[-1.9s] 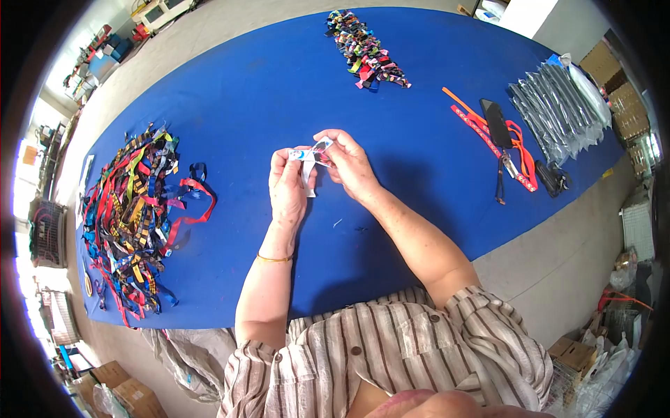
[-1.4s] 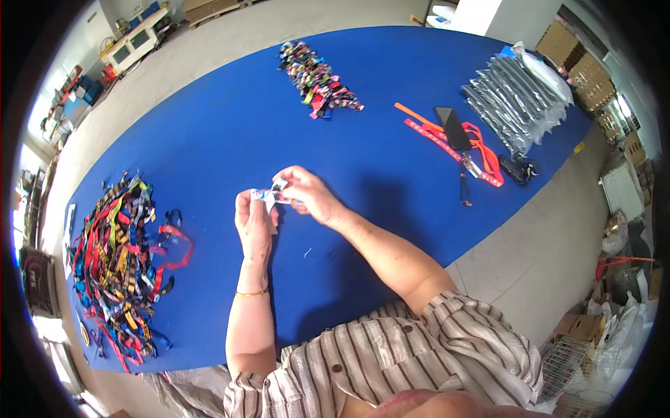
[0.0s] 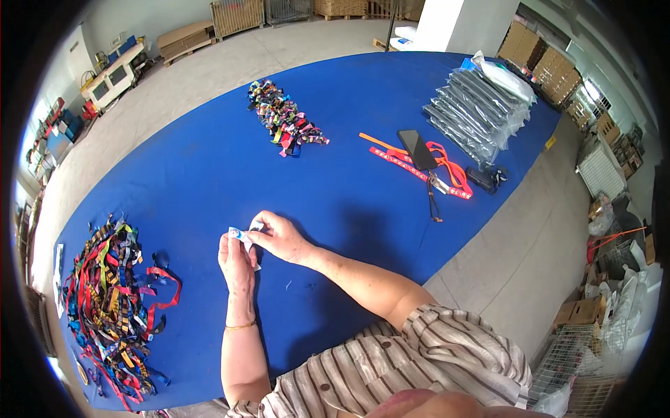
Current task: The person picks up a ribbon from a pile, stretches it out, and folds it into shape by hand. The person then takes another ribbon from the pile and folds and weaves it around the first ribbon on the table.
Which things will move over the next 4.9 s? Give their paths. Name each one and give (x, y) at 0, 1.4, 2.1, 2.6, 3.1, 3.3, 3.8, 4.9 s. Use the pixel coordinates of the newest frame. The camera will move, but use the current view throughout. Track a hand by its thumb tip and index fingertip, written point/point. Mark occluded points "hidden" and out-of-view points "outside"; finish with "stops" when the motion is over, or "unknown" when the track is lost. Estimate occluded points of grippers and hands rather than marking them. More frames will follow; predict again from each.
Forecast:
light blue patterned ribbon: (244, 236) (254, 236) (263, 242) (259, 239) (254, 236) (254, 235) (257, 227) (262, 235)
left hand: (231, 232)/(238, 234) (250, 235)/(252, 234) (262, 239)/(266, 235) (262, 237)/(263, 235) (248, 233)/(251, 234) (249, 233)/(251, 234) (251, 233)/(251, 228) (259, 238)/(263, 239)
right hand: (250, 233)/(255, 232) (256, 222)/(258, 227) (254, 228)/(255, 230) (254, 226)/(256, 226) (258, 226)/(256, 223) (258, 223)/(257, 221) (257, 220)/(257, 220) (255, 226)/(258, 229)

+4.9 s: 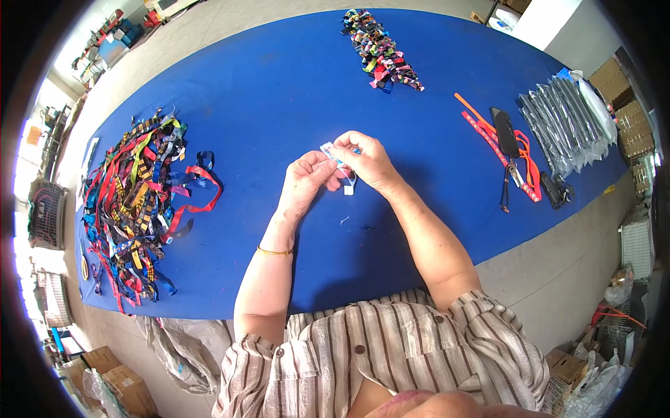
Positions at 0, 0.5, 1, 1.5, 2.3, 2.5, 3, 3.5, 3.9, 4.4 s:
left hand: (334, 161)/(337, 164) (329, 157)/(332, 161) (325, 159)/(326, 166) (314, 165)/(315, 161) (338, 184)/(343, 161) stops
right hand: (332, 147)/(334, 151) (336, 147)/(338, 146) (336, 156)/(341, 148) (348, 141)/(355, 142) (331, 152)/(333, 150) (330, 150)/(334, 147) (360, 177)/(366, 168) (365, 172)/(370, 164) (362, 158)/(367, 154) (363, 154)/(367, 153)

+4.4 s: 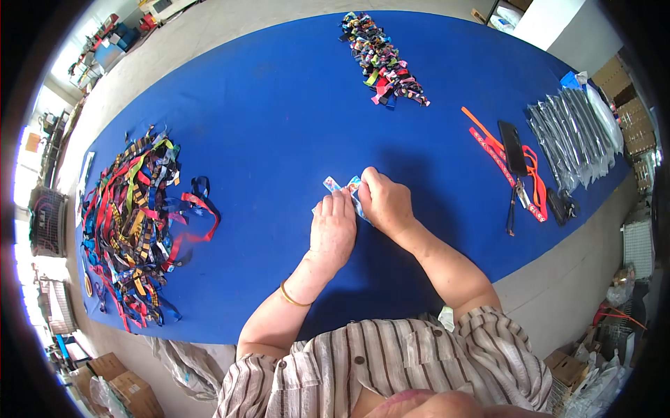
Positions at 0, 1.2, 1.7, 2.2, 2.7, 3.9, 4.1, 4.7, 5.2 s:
left hand: (344, 217)/(342, 188) (347, 214)/(345, 194) (343, 212)/(345, 198) (344, 218)/(344, 200) (321, 229)/(324, 220) (340, 222)/(346, 196) stops
right hand: (365, 184)/(369, 183) (355, 185)/(365, 178) (367, 180)/(370, 176) (356, 202)/(354, 197) (350, 202)/(346, 195) (339, 178)/(337, 170) (330, 182)/(331, 178) (365, 183)/(357, 172) (362, 180)/(358, 175)

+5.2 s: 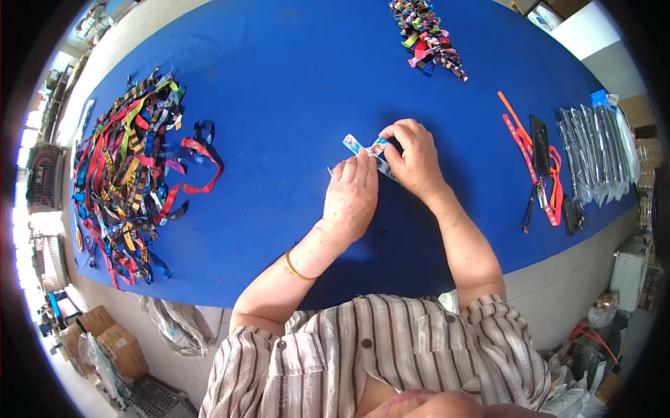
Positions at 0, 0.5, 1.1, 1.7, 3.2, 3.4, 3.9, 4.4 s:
red ribbon: (219, 173) (219, 173) (219, 173) (219, 173) (219, 173) (219, 173) (219, 173) (200, 181)
left hand: (361, 186)/(371, 156) (361, 186)/(370, 155) (370, 184)/(387, 157) (453, 306)/(496, 301) (446, 234)/(464, 202) (440, 221)/(448, 193) (324, 153)/(319, 130) (222, 168)/(211, 158)
right hand: (390, 144)/(388, 138) (379, 150)/(385, 132) (419, 108)/(421, 109) (454, 88)/(449, 89) (447, 88)/(444, 90) stops

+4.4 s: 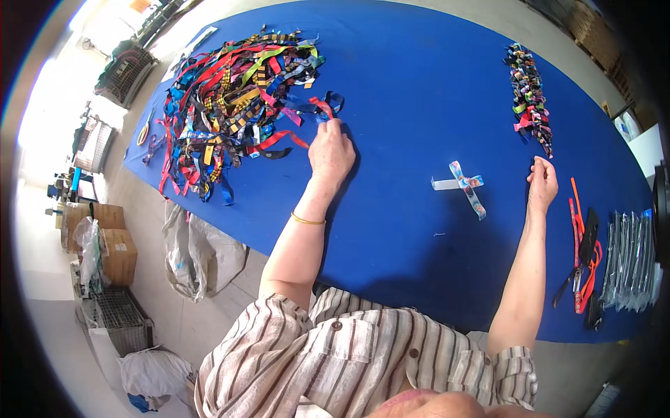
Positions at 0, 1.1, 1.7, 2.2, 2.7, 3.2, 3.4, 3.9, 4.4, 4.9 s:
red ribbon: (317, 136) (314, 145) (314, 144) (323, 140) (326, 141) (336, 128) (333, 127) (345, 161) (518, 246) (545, 231)
left hand: (342, 136)/(337, 123) (344, 140)/(345, 129) (345, 142)/(343, 133) (352, 143)/(354, 132) (354, 142)/(358, 128) (355, 141)/(360, 127) (356, 138)/(364, 123) (386, 151)/(401, 135) (475, 190)/(514, 181) (515, 196)/(550, 194)
right hand: (538, 157)/(535, 157) (536, 159)/(532, 158) (535, 159)/(531, 158) (533, 158)/(530, 157) (534, 158)/(531, 158) (533, 158)/(531, 159) (533, 160)/(532, 160) (537, 162)/(535, 160) (513, 202)/(519, 162) (553, 195)/(527, 171)

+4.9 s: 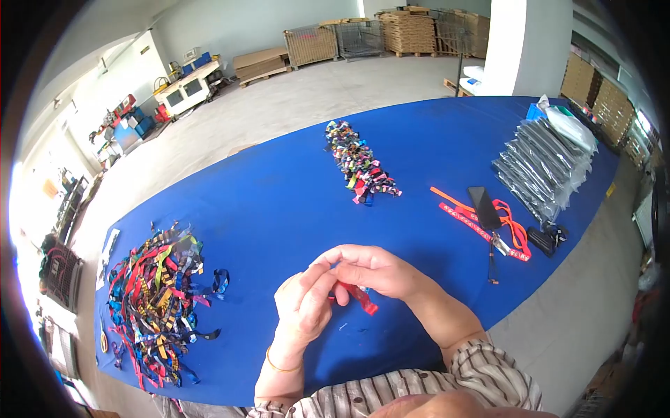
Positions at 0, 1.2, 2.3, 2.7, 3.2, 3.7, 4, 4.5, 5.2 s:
red ribbon: (354, 292) (331, 256) (322, 241) (322, 240) (322, 248) (328, 254) (331, 259) (335, 264) (333, 273)
left hand: (326, 284)/(334, 270) (308, 259)/(311, 256) (317, 263)/(321, 260) (315, 261)/(316, 257) (316, 263)/(319, 256) (324, 269)/(329, 262) (323, 273)/(331, 268) (329, 276)/(334, 271) (333, 273)/(334, 281)
right hand: (337, 269)/(316, 267) (348, 244)/(333, 235) (341, 246)/(328, 251) (337, 244)/(328, 259) (328, 264)/(326, 261) (327, 268)/(334, 260) (327, 270)/(332, 260) (326, 267)/(335, 264) (325, 259)/(331, 263)

